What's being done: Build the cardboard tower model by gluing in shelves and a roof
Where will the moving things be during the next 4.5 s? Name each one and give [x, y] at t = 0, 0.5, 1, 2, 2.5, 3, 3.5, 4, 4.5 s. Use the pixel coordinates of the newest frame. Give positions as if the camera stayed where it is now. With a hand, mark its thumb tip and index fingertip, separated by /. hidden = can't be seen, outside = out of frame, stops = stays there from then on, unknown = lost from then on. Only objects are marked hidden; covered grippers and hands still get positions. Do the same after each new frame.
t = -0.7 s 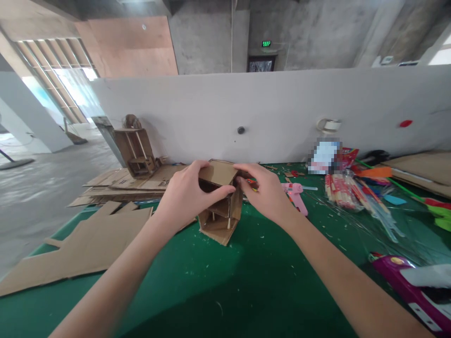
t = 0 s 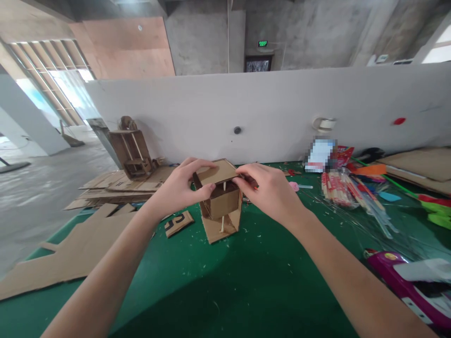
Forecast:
square cardboard roof piece: [217, 172] [219, 173] [221, 172] [239, 147] [205, 175] [166, 175] [167, 175] [163, 166] [187, 168]
pink hot glue gun: [293, 187] [293, 187] [293, 187] [293, 187] [293, 187] [293, 187] [291, 192] [315, 174] [265, 148]
left hand: [214, 185]/[217, 168] [218, 191]/[221, 167] [213, 185]/[221, 167] [214, 183]/[209, 151] [197, 184]/[192, 146] [161, 176]/[151, 170] [165, 172]/[160, 150] [160, 174]/[167, 156] [195, 177]/[195, 175]
right hand: [238, 178]/[233, 178] [242, 176]/[235, 176] [245, 174]/[238, 172] [261, 161]/[258, 157] [240, 186]/[238, 189] [292, 212]/[333, 219] [290, 203]/[307, 214] [303, 188]/[307, 185] [257, 154]/[263, 182]

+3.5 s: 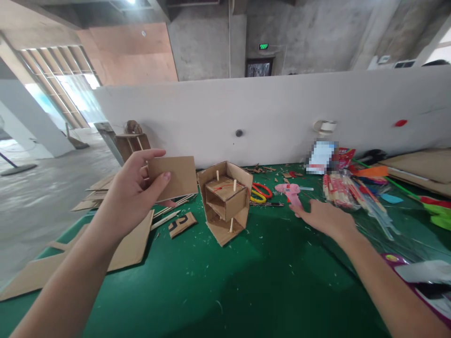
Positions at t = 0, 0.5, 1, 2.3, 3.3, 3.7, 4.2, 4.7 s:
square cardboard roof piece: [173, 177] [168, 169] [191, 170] [188, 173] [189, 173] [189, 172] [191, 169] [193, 160]
pink hot glue gun: [291, 194] [314, 176] [265, 153] [241, 152] [241, 150] [241, 151] [245, 149] [270, 144]
left hand: [171, 175]/[166, 154] [166, 177]/[172, 159] [199, 180]/[198, 178] [197, 179]/[198, 181] [196, 180]/[198, 182] [196, 179]/[198, 181] [193, 179]/[198, 176] [187, 172]/[181, 149]
right hand: [291, 205]/[308, 216] [304, 190]/[307, 187] [258, 158]/[264, 184] [235, 166]/[255, 179] [235, 165]/[260, 182] [236, 165]/[250, 182] [237, 165]/[251, 182] [253, 158]/[263, 182]

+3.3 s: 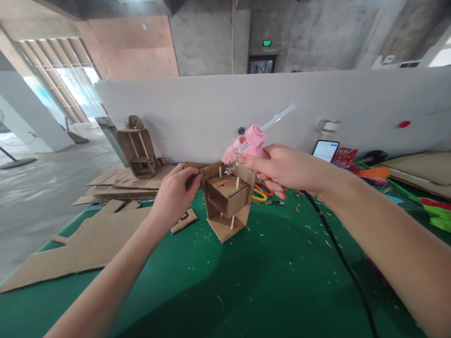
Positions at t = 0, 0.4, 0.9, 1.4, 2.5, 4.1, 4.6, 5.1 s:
cardboard tower model with shelves: [228, 201] [228, 201] [228, 201] [228, 201] [233, 200] [237, 202] stops
square cardboard roof piece: [192, 169] [192, 168] [194, 165] [197, 156] [229, 168] [238, 172] stops
pink hot glue gun: [247, 146] [247, 148] [251, 146] [276, 141] [322, 137] [309, 145] [300, 200] [283, 213]
left hand: [199, 176]/[201, 178] [199, 176]/[201, 178] [196, 175]/[201, 173] [191, 167]/[186, 144] [213, 179]/[226, 171] [229, 183]/[239, 168] [223, 184]/[237, 169] [221, 184]/[232, 176]
right hand: [240, 161]/[265, 180] [241, 162]/[255, 179] [243, 161]/[256, 179] [260, 154]/[268, 179] [296, 150]/[292, 175] [291, 161]/[305, 185] [290, 200]/[298, 217] [282, 223]/[301, 241]

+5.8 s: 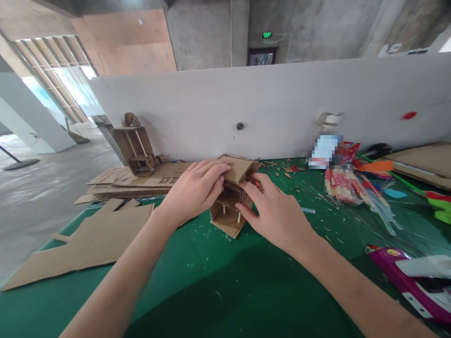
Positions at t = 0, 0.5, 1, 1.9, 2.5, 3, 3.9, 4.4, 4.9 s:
cardboard tower model with shelves: [231, 200] [229, 201] [230, 201] [229, 201] [230, 200] [231, 198] [228, 204] [211, 228] [207, 235]
square cardboard roof piece: [236, 169] [235, 169] [237, 169] [236, 170] [235, 169] [236, 169] [232, 160] [238, 175] [236, 182]
left hand: [220, 179]/[230, 171] [221, 179]/[231, 171] [223, 179]/[231, 171] [223, 179]/[231, 170] [223, 179]/[231, 170] [222, 178]/[230, 169] [217, 175]/[228, 160] [218, 175]/[229, 177] [222, 178]/[225, 179]
right hand: [243, 203]/[240, 187] [242, 207]/[237, 196] [243, 211]/[238, 200] [241, 215]/[237, 206] [252, 181]/[248, 165] [253, 178]/[247, 165] [247, 169]/[242, 162] [242, 183]/[242, 176] [242, 189]/[241, 194]

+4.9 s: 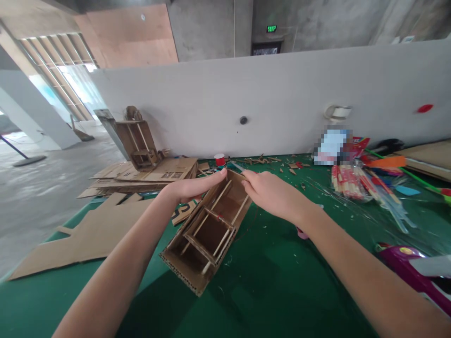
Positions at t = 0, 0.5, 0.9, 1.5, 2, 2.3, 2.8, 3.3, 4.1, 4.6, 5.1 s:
cardboard tower model with shelves: [209, 229] [203, 235] [204, 241] [206, 235] [210, 223] [211, 219] [218, 209] [228, 203] stops
square cardboard roof piece: [240, 176] [239, 185] [241, 193] [242, 183] [241, 173] [232, 170] [233, 155] [241, 145] [251, 134] [249, 138] [238, 146]
left hand: [225, 170]/[228, 173] [228, 180]/[229, 184] unknown
right hand: [246, 182]/[245, 188] [240, 191]/[237, 182] [234, 195]/[226, 180] [236, 187]/[230, 169] [240, 175]/[234, 162] [238, 181]/[229, 170] [247, 167]/[232, 157] [261, 153]/[248, 148] [281, 135]/[263, 151] [278, 137]/[259, 148] [263, 154]/[249, 145]

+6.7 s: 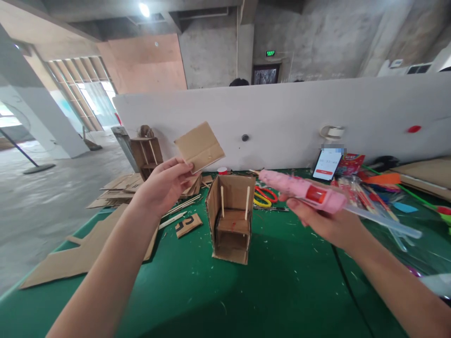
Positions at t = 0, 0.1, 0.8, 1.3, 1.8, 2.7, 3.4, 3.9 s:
cardboard tower model with shelves: [232, 219] [232, 219] [232, 219] [232, 219] [232, 219] [236, 214] [236, 199] [236, 199]
square cardboard roof piece: [200, 147] [200, 147] [207, 150] [213, 155] [209, 153] [218, 151] [214, 145] [213, 168]
pink hot glue gun: [288, 196] [288, 189] [266, 210] [262, 221] [277, 232] [241, 285] [264, 250] [273, 195]
left hand: [196, 166]/[188, 165] [196, 167]/[187, 164] [213, 165]/[208, 167] [220, 173]/[213, 166] [218, 173]/[210, 165] [218, 169]/[213, 164] [216, 159]/[213, 156] [206, 178]/[203, 180]

